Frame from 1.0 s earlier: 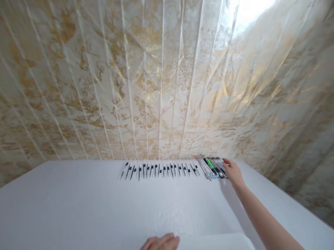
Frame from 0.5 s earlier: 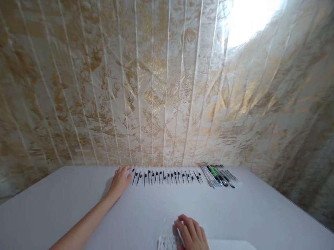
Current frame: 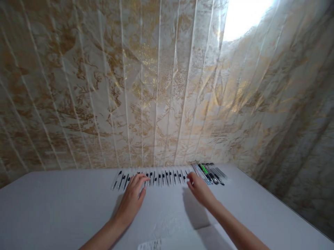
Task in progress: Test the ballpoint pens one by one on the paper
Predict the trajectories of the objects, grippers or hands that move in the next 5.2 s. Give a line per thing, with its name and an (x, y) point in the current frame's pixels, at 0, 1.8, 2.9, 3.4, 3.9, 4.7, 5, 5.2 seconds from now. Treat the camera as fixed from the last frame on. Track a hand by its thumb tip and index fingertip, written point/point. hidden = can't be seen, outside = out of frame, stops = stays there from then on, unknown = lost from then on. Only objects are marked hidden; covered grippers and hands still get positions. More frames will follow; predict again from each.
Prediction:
white paper sheet with scribbles: (183, 241) (183, 241) outside outside outside outside stops
clear ballpoint pen barrel: hidden hidden (189, 233) (189, 233) (189, 233) (181, 233) (170, 209) (164, 203)
left hand: (143, 188)/(150, 183) (161, 214)/(172, 212) (164, 238)/(180, 233) outside outside (167, 228)/(171, 234) (165, 215)/(163, 216) (161, 201)/(159, 205)

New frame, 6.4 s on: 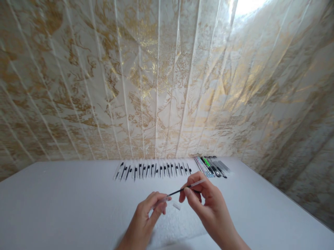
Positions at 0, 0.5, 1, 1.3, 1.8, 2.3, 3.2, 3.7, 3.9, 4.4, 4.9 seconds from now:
clear ballpoint pen barrel: (161, 200) (162, 202) (160, 198) (162, 205) (158, 202) (158, 204) (162, 210) (160, 207) stops
small black pen end plug: hidden hidden (177, 187) (181, 190) (179, 185) (172, 198) (173, 201) (173, 202) hidden hidden hidden
left hand: (166, 202)/(168, 210) (164, 199)/(168, 202) (165, 200)/(163, 213) (168, 205)/(172, 211) (166, 202)/(170, 208) (168, 203)/(167, 215) (169, 209)/(173, 214) (169, 207)/(172, 214) stops
right hand: (185, 187)/(188, 194) (178, 202)/(173, 193) (178, 184)/(172, 181) (180, 180)/(180, 190) (180, 183)/(177, 186) (171, 200)/(168, 200) (170, 197)/(179, 214) (171, 196)/(177, 210) stops

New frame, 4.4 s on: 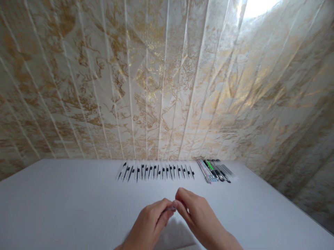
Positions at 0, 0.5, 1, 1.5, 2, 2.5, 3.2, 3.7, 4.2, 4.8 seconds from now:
white paper sheet with scribbles: (183, 247) (183, 247) (183, 247) (183, 247) outside (182, 248) (193, 246) stops
clear ballpoint pen barrel: (170, 208) (170, 208) (176, 196) (227, 197) outside (192, 212) (192, 223) stops
small black pen end plug: hidden hidden (181, 191) (256, 199) outside (208, 209) (208, 222) stops
left hand: (172, 209)/(174, 219) (171, 209)/(174, 218) (176, 193)/(183, 197) (175, 198)/(179, 203) outside (167, 224)/(168, 229) (153, 224)/(161, 226) stops
right hand: (174, 201)/(180, 212) (174, 201)/(179, 213) (167, 218)/(169, 221) (210, 197)/(202, 205) (195, 235)/(187, 235) (178, 217)/(180, 220) (175, 224)/(178, 231) (175, 226)/(178, 231) stops

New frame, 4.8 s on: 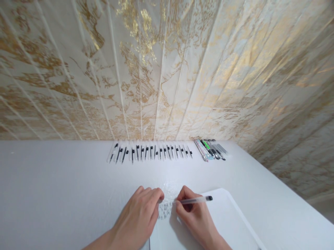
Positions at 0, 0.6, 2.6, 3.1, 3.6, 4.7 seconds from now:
clear ballpoint pen barrel: (193, 200) (203, 200) (222, 181) hidden hidden hidden
small black pen end plug: (209, 198) (224, 207) hidden hidden hidden hidden
clear ballpoint pen barrel: hidden hidden hidden hidden (194, 159) (178, 196)
left hand: (152, 202)/(162, 206) (158, 198)/(163, 187) unknown
right hand: (178, 204)/(181, 209) (183, 194)/(181, 197) (216, 168)/(218, 172) (185, 143)/(187, 140) (188, 150)/(189, 147) (196, 170)/(190, 172)

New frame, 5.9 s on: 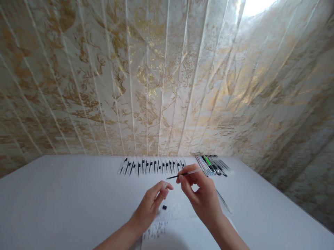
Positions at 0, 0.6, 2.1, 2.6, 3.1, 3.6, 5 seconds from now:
clear ballpoint pen barrel: (163, 186) (158, 181) (158, 177) (160, 179) (161, 180) (160, 182) (162, 183)
small black pen end plug: (164, 207) (164, 207) (166, 175) (166, 177) (166, 178) (166, 180) hidden
left hand: (167, 188)/(172, 191) (161, 182)/(163, 185) (155, 180)/(158, 181) (158, 182)/(162, 182) (158, 183)/(162, 184) (158, 184)/(163, 185) (160, 186)/(166, 185)
right hand: (181, 179)/(181, 180) (168, 199)/(164, 194) (167, 177)/(168, 176) (168, 179)/(169, 178) (169, 180)/(167, 181) (167, 176)/(169, 183) (167, 176)/(172, 187)

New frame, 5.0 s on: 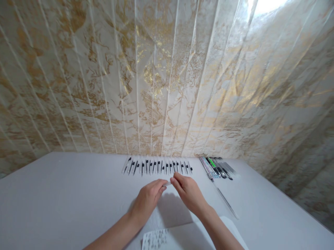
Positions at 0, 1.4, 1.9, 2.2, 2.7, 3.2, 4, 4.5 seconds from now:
white paper sheet with scribbles: (187, 237) (187, 237) (187, 231) (186, 228) (186, 224) stops
clear ballpoint pen barrel: (166, 184) (201, 232) (191, 196) (192, 224) (190, 199) (179, 200) stops
small black pen end plug: hidden (220, 248) (205, 205) (212, 230) (207, 200) (192, 197) stops
left hand: (165, 186)/(170, 186) (164, 200)/(167, 205) unknown
right hand: (172, 177)/(177, 188) (185, 220)/(182, 223) (179, 188)/(177, 189) (174, 220)/(173, 219) (175, 198)/(176, 201) (166, 202)/(168, 207) stops

